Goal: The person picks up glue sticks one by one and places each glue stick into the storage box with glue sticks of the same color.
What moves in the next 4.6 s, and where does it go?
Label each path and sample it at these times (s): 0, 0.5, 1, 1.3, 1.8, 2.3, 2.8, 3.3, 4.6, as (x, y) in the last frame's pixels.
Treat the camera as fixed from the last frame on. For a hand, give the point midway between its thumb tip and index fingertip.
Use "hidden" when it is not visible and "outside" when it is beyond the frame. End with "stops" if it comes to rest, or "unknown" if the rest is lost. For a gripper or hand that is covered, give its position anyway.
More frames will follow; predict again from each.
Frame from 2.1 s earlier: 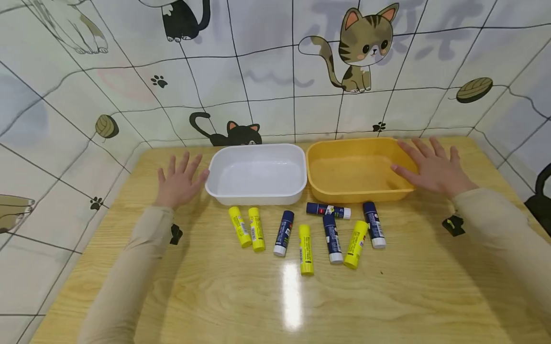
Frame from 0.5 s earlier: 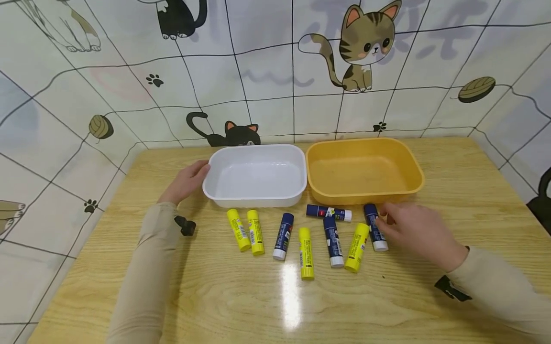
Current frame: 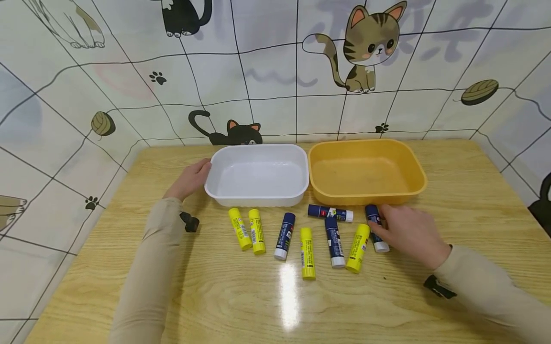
blue glue stick: (377, 228) (376, 228) (380, 231) (384, 232) (384, 226) (385, 221) (383, 207) (372, 191) (332, 174)
right hand: (381, 225) (375, 219) (381, 226) (386, 227) (383, 219) (385, 219) (382, 203) (370, 186) (334, 170)

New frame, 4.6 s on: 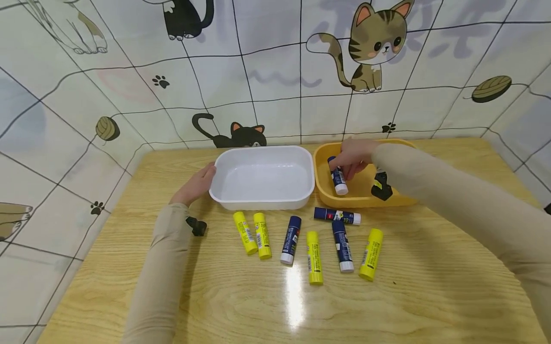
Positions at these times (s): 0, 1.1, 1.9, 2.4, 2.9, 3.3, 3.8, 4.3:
blue glue stick: (337, 176) (326, 181) stops
yellow glue stick: (372, 254) (372, 254) (372, 254) (374, 254) (368, 252) (372, 251) (369, 244) (352, 237)
right hand: (340, 172) (338, 175) (382, 235) (382, 246) (368, 245) (366, 242) (363, 235) (347, 227)

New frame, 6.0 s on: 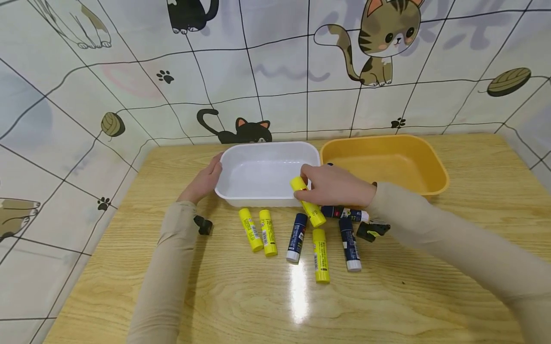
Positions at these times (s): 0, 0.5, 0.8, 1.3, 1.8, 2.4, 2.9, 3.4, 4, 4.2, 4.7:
yellow glue stick: (308, 202) (292, 185) (279, 176) (277, 170) (287, 177) (291, 179) stops
right hand: (306, 193) (288, 176) (278, 170) (277, 165) (286, 169) (290, 169) (295, 169) (313, 181) (335, 216) (342, 229) (352, 240)

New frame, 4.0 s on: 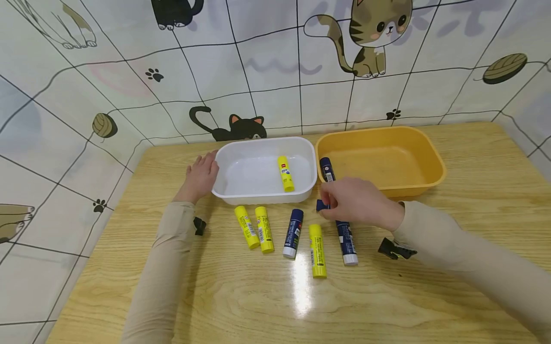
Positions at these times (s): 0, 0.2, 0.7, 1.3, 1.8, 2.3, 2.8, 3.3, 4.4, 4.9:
blue glue stick: (346, 239) (346, 239) (344, 239) (340, 238) (338, 233) (338, 224) (346, 214) (350, 200) (362, 172) (352, 164)
right hand: (329, 212) (337, 224) (347, 236) (335, 229) (334, 226) (333, 216) (343, 211) (346, 196) (359, 169) (351, 164)

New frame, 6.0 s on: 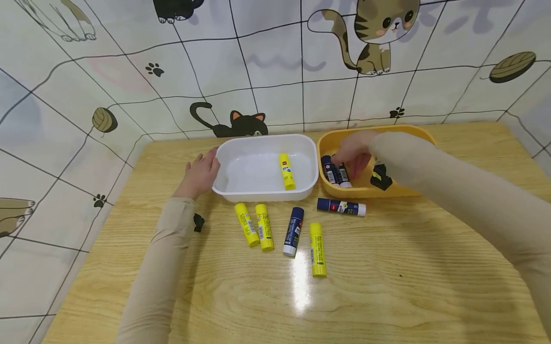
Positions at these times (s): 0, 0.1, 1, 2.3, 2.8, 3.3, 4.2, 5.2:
blue glue stick: (342, 206) (342, 206) (342, 206) (335, 220) (338, 222) (345, 223) (364, 200) (363, 163)
right hand: (343, 166) (343, 161) (347, 190) (339, 220) (341, 226) (344, 225) (361, 207) (362, 168)

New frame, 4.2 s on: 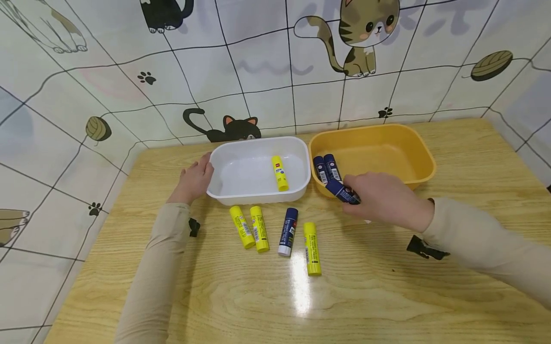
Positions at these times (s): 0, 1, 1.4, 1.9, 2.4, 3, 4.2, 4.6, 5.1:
blue glue stick: (350, 198) (349, 162) (346, 158) (341, 162) (344, 168) stops
right hand: (351, 204) (351, 167) (347, 161) (341, 160) (343, 165) (339, 166) (310, 219) (298, 219) (281, 227)

